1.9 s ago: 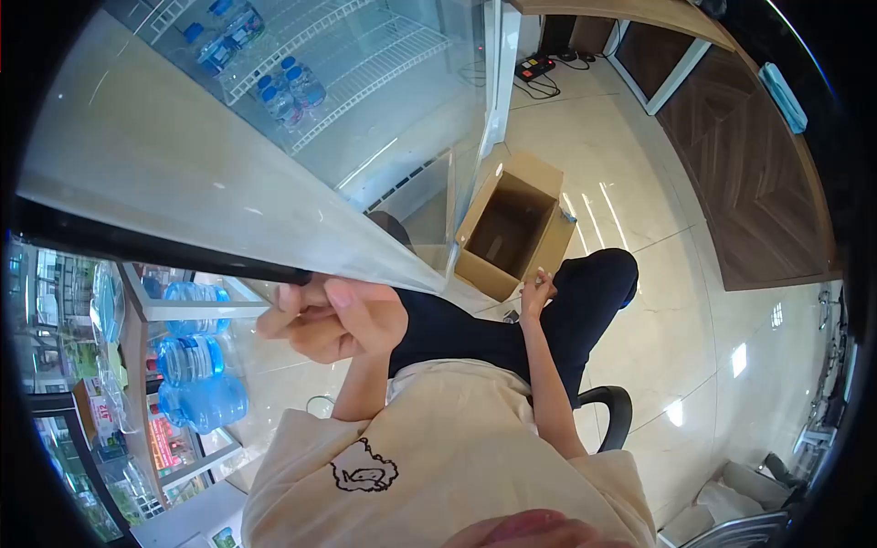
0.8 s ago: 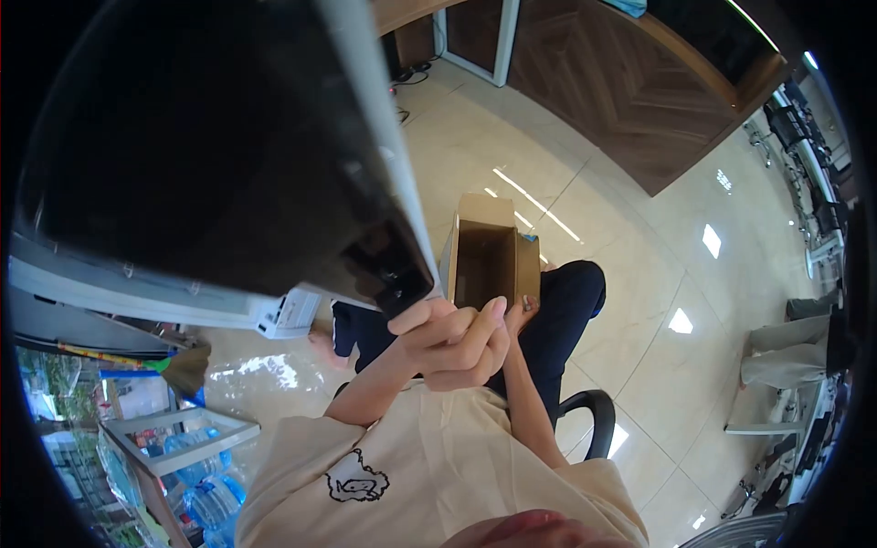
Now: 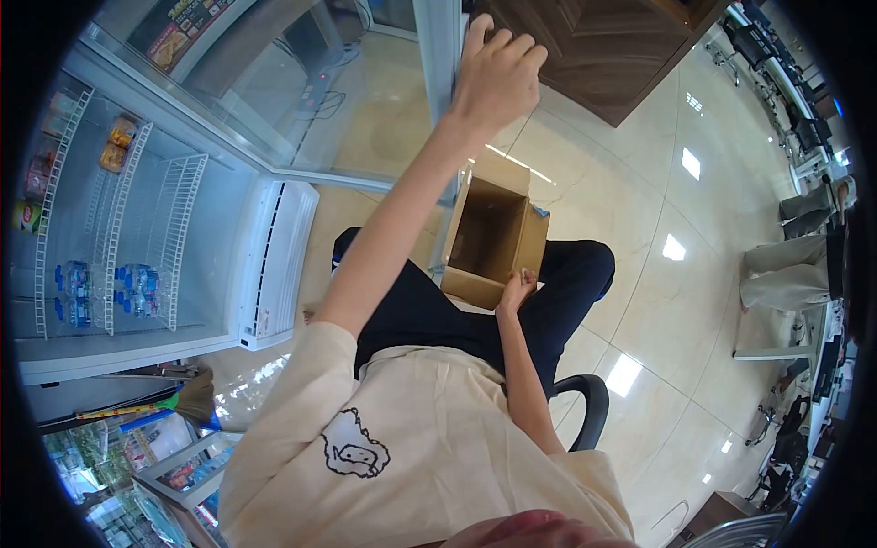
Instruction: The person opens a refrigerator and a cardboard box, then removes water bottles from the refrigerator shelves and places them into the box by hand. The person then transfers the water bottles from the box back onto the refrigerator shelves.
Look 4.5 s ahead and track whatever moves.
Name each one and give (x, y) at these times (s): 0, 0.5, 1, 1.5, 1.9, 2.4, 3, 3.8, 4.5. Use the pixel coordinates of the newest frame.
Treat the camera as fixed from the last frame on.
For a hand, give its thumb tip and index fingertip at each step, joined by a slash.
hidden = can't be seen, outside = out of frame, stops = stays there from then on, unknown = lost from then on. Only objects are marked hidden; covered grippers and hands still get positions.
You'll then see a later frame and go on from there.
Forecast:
glass refrigerator door: (322, 89) (326, 64) (324, 90) stops
open cardboard box: (493, 233) (465, 221) (425, 226) (345, 257) (319, 301) (292, 342) (299, 325) (300, 317) (307, 307)
left hand: (524, 66)/(528, 65) (461, 125)/(465, 97) (418, 303)/(406, 282) (370, 322)/(362, 316) (357, 347)/(349, 343) (340, 372)/(327, 363) (317, 390)/(305, 394) (309, 375)/(303, 373) (303, 363)/(296, 372)
right hand: (516, 268)/(523, 271) (490, 267)/(506, 262) (443, 277)/(449, 271) (393, 293)/(393, 282) (362, 312)/(362, 307) (329, 332)/(331, 329) (336, 336)/(340, 335) (337, 351)/(343, 352) (346, 355)/(346, 348)

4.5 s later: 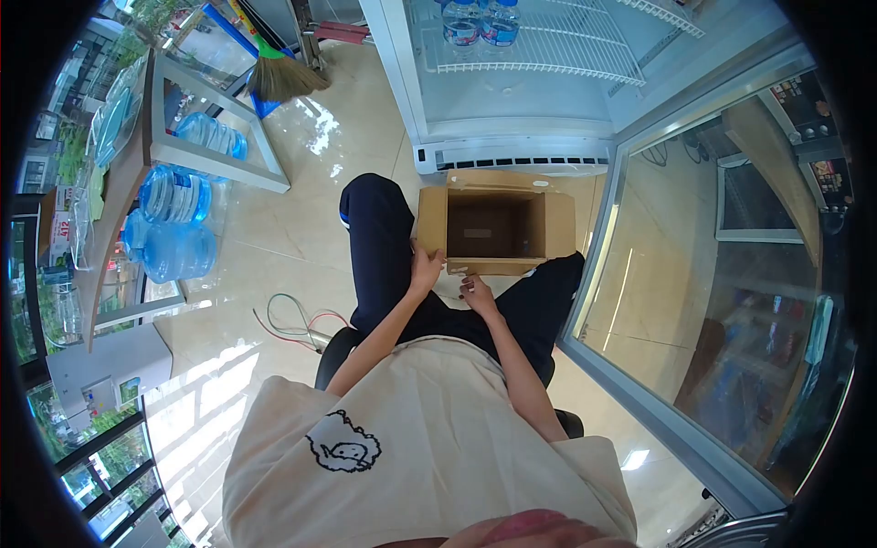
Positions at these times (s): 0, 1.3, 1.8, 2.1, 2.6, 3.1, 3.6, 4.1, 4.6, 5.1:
small blue-capped water bottle: (500, 22) (502, 19) (519, 51) (524, 144) (499, 252) (505, 265) (505, 271) (504, 279) (488, 260) (478, 251)
left hand: (442, 250)/(422, 239) (365, 185)/(351, 177) (374, 183)/(359, 176) (371, 183)/(358, 177) (383, 180)/(371, 171) (389, 181)/(378, 169) (406, 182)/(395, 167) (409, 182)/(398, 166) (421, 181)/(408, 167) (418, 178)/(408, 169)
right hand: (459, 285)/(464, 279) (496, 8)/outside (515, 54)/(523, 31) (533, 161)/(555, 163) (504, 270)/(510, 268) (507, 285)/(510, 284) (506, 290)/(509, 288) (503, 302)/(500, 298) (491, 265)/(487, 259) (481, 252)/(477, 247)

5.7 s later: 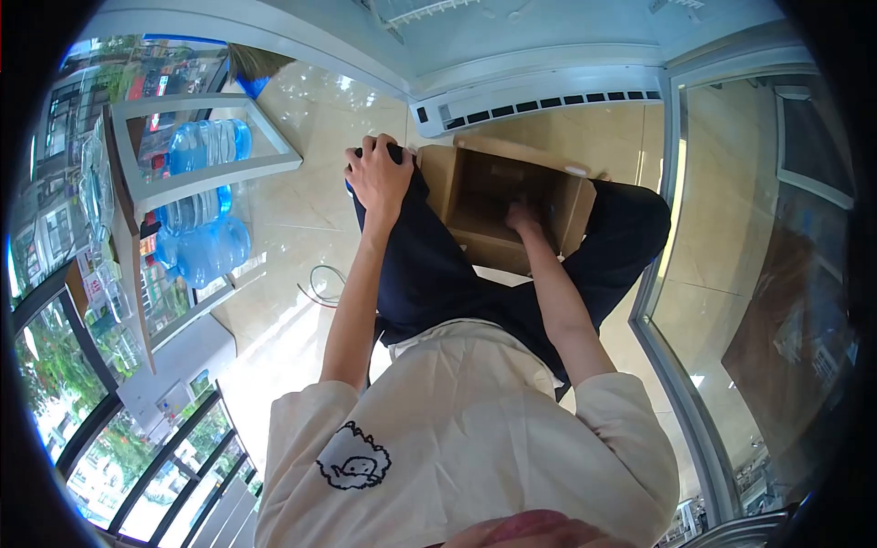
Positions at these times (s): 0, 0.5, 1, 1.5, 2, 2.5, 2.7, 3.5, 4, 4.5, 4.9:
small blue-capped water bottle: outside outside outside outside (502, 191) (498, 208) (498, 212) hidden hidden hidden hidden
small blue-capped water bottle: outside outside outside outside outside outside outside outside outside outside (533, 185)
small blue-capped water bottle: outside outside outside outside outside outside outside outside outside outside (442, 168)
left hand: (402, 152)/(391, 145) (403, 164)/(391, 152) (420, 138)/(418, 117) outside (506, 201)/(491, 173) (489, 220)/(493, 190) (493, 222)/(497, 194) (487, 191)/(482, 179) outside (409, 37)/outside (452, 197)/(458, 164)
right hand: (510, 214)/(512, 206) (509, 209)/(508, 200) (488, 177)/(498, 158) outside (495, 202)/(505, 170) (494, 220)/(497, 183) (495, 223)/(498, 192) (498, 188)/(490, 170) outside (488, 8)/outside (532, 196)/(544, 189)

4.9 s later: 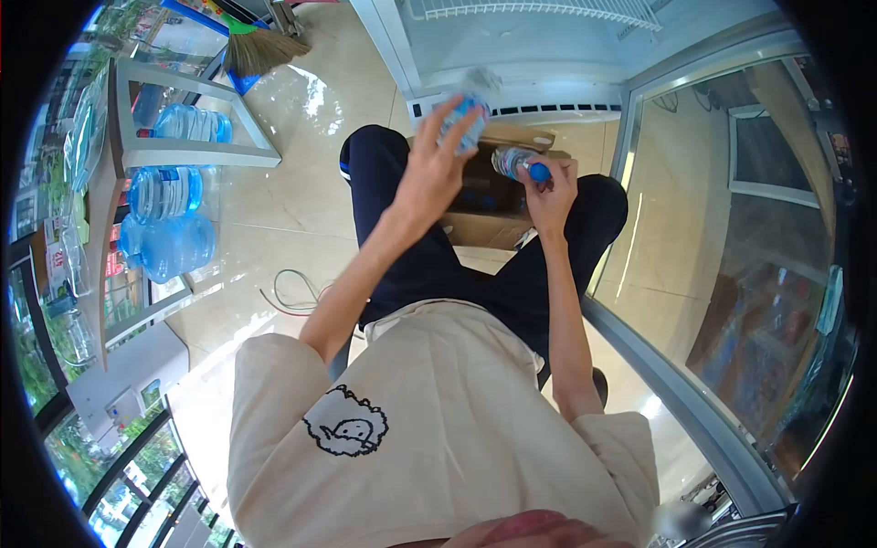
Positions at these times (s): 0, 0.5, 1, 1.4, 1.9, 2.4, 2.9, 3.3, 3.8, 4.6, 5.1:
small blue-capped water bottle: (519, 164) (509, 199) (502, 208) hidden hidden hidden hidden hidden hidden hidden hidden
small blue-capped water bottle: (466, 116) (453, 199) (448, 207) (448, 201) (449, 192) (449, 192) (449, 192) (449, 192) (449, 192) (449, 192) hidden
left hand: (465, 149)/(480, 113) (453, 214)/(460, 194) (452, 218)/(455, 204) (503, 202)/(499, 195) (536, 534)/(575, 540) outside (463, 545)/(560, 541) outside/(528, 545) outside/(581, 518) (551, 422)/(562, 441) outside
right hand: (522, 167)/(532, 161) (510, 209)/(509, 204) (492, 215)/(497, 207) (483, 202)/(482, 193) (482, 207)/(479, 204) (479, 208)/(476, 208) (479, 207)/(477, 207) (479, 207)/(476, 207) (478, 208)/(476, 207) (478, 208)/(475, 206) outside

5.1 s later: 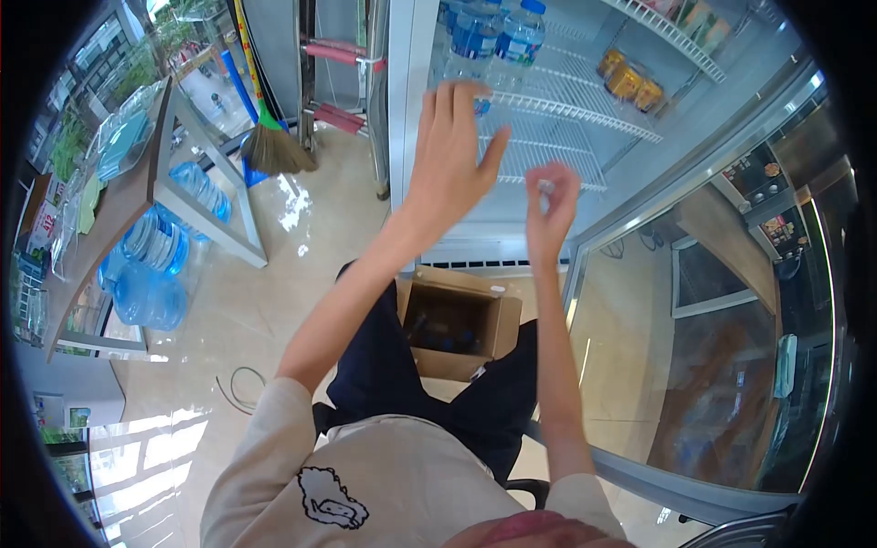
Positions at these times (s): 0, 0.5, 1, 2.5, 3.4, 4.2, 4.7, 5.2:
larger blue-capped water bottle: (473, 37) (491, 41) (442, 286) (427, 333) hidden hidden hidden hidden
larger blue-capped water bottle: (518, 42) (538, 60) (514, 298) (445, 332) hidden hidden hidden hidden
larger blue-capped water bottle: hidden (470, 8) (470, 8) (470, 8) (470, 8) (473, 26) (474, 128) (426, 314)
larger blue-capped water bottle: hidden (518, 16) (518, 16) (518, 16) (518, 16) (516, 36) (552, 201) (471, 328)
left hand: (500, 130)/(487, 92) (495, 74)/(463, 30) (454, 299)/(448, 267) (431, 336)/(429, 327) (451, 259)/(445, 235) (484, 60)/(453, 45) (502, 112)/(470, 71) (448, 319)/(428, 292)
right hand: (529, 175)/(549, 162) (502, 72)/(540, 55) (493, 302)/(524, 284) (435, 338)/(432, 326) (482, 283)/(486, 275) (491, 63)/(530, 52) (502, 187)/(556, 168) (450, 339)/(466, 316)

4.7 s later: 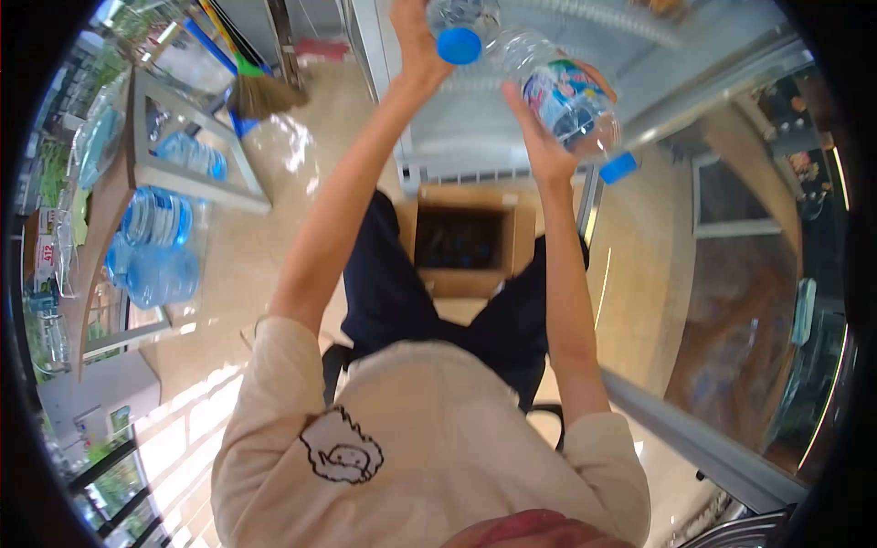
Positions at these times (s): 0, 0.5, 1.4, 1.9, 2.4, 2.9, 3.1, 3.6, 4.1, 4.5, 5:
larger blue-capped water bottle: (459, 25) (434, 238) (442, 252) (458, 240) (463, 254) hidden hidden hidden hidden hidden hidden
larger blue-capped water bottle: (565, 101) (486, 246) (458, 232) hidden hidden hidden hidden hidden hidden hidden hidden
left hand: (492, 6)/outside (460, 239)/(436, 212) (451, 262)/(443, 238) (445, 257)/(436, 234) (450, 259)/(445, 255) (460, 139)/(453, 126) outside outside outside outside outside
right hand: (503, 89)/(566, 66) (466, 259)/(481, 233) (456, 230)/(455, 231) (457, 245)/(469, 226) (468, 247)/(477, 235) (522, 184)/(518, 178) (567, 49)/(569, 37) outside outside outside outside

